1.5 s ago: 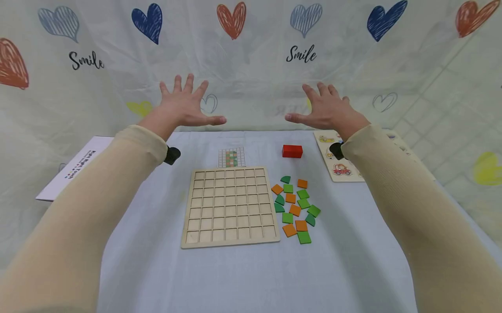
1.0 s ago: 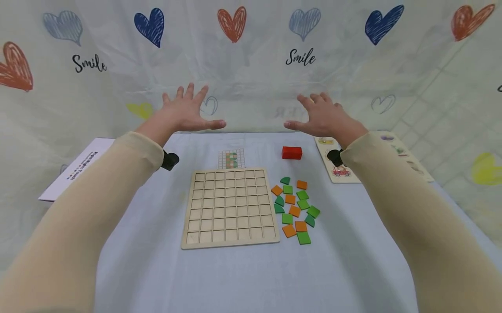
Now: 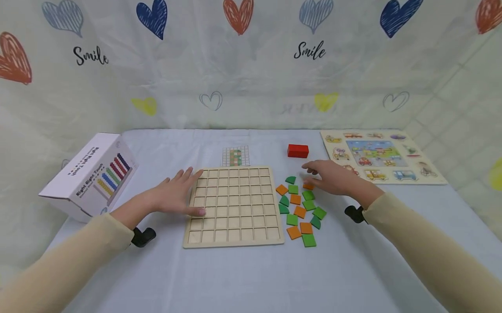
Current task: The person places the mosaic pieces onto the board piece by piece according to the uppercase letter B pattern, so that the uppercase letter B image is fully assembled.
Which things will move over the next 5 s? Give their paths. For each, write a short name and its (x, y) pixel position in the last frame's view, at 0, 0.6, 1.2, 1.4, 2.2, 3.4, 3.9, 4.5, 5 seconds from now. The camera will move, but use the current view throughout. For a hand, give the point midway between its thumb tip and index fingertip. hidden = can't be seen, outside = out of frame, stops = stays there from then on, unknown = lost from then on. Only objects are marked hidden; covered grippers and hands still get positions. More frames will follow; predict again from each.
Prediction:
orange square tile: (307, 185) (307, 183) (307, 182) (307, 180) (238, 174) (221, 181) stops
left hand: (210, 190) (204, 200) unknown
right hand: (310, 177) (313, 184) (316, 185) (316, 182) (247, 176) (228, 183) (228, 183) (252, 171) (293, 173)

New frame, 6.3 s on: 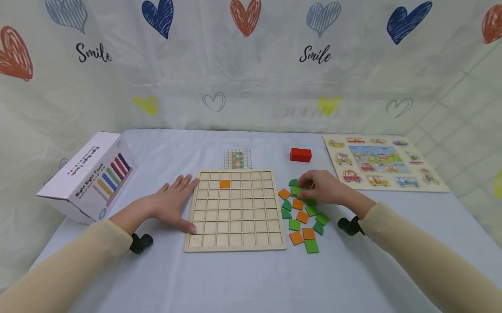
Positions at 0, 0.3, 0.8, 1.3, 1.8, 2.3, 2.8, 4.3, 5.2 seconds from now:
light green square tile: (296, 190) (279, 184) (245, 180) (236, 183) stops
dark green quarter-circle tile: (293, 183) (293, 183) (293, 183) (293, 183) (293, 183) (293, 183) (293, 183) (292, 183) (272, 177)
right hand: (303, 192) (288, 186) (253, 182) (244, 186) (242, 187) (242, 185) (243, 183) (299, 184) (278, 177)

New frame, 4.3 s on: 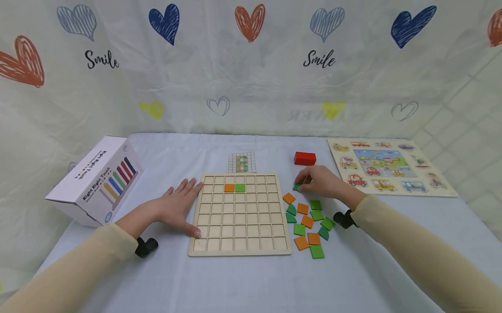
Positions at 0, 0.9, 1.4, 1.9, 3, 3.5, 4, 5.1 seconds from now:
dark green quarter-circle tile: (296, 187) (277, 181) (255, 185) (250, 187) stops
right hand: (304, 187) (282, 180) (261, 183) (256, 186) (260, 185) (283, 181) (313, 193) (321, 199)

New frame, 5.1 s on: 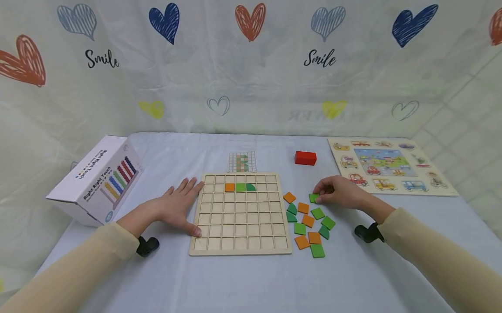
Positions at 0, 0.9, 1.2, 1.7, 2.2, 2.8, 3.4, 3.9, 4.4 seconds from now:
orange square tile: (289, 197) (289, 197) (289, 197) (280, 193) (254, 197) stops
right hand: (321, 198) (296, 198) (297, 198) (288, 195) (263, 198) stops

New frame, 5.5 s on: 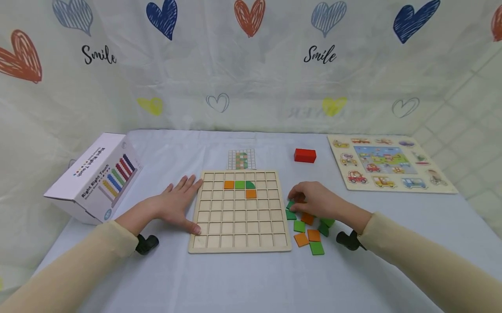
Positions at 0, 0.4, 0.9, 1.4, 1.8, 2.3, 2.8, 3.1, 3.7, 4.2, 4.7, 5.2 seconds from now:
dark green quarter-circle tile: (290, 205) (290, 203) (288, 199) (273, 195) (259, 195) (251, 205) stops
right hand: (296, 205) (296, 205) (294, 202) (278, 194) (267, 194) (259, 202) (258, 203) (258, 203) (260, 204) (260, 204) (285, 190) (315, 188)

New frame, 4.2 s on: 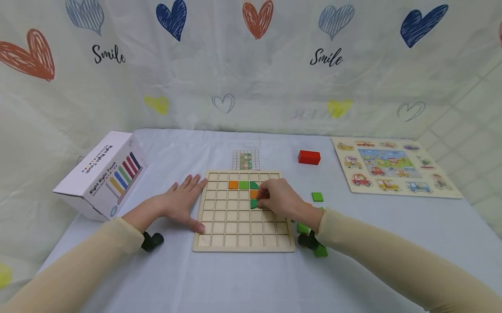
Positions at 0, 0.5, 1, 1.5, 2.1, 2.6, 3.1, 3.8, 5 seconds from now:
light green square tile: (318, 197) (318, 197) (318, 197) (317, 197) (314, 191) (299, 183) (277, 187) (248, 200) (243, 205)
right hand: (264, 205) (290, 191) (320, 190) (323, 198) (322, 193) (307, 186) (285, 190) (256, 202) (249, 208)

